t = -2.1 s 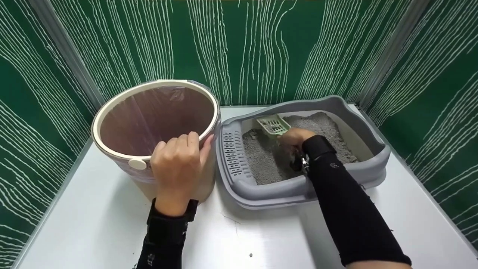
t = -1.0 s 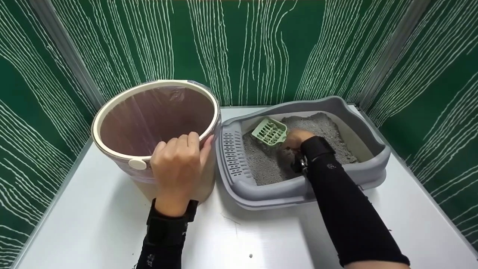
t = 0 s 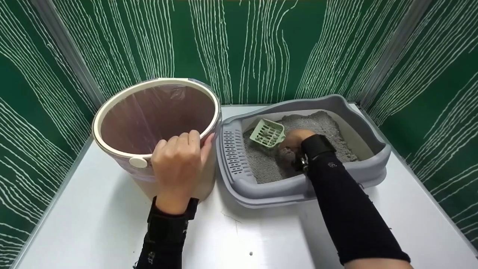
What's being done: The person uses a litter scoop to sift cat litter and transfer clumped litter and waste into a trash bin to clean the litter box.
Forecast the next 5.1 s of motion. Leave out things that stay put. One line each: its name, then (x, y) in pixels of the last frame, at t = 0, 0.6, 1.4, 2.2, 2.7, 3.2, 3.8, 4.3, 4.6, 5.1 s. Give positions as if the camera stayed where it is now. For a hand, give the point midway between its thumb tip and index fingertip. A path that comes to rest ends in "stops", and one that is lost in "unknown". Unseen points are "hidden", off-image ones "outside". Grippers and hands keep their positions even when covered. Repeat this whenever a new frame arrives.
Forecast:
green slotted litter scoop: (268, 134) (263, 80) (179, 101) (269, 146) (261, 159) (250, 147) (253, 134) (267, 129) (278, 123) (280, 125)
right hand: (294, 147) (287, 100) (229, 101) (285, 145) (279, 151) (272, 154) (277, 149) (291, 143) (299, 134) (303, 132)

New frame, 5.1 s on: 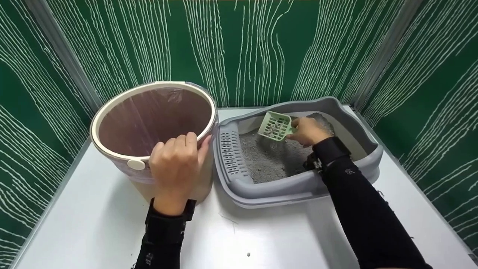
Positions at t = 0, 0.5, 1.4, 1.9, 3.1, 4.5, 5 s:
green slotted litter scoop: (276, 126) (270, 121) (269, 121) (270, 130) (179, 94) hidden hidden
right hand: (298, 133) (293, 133) (292, 132) (295, 139) (218, 104) unknown

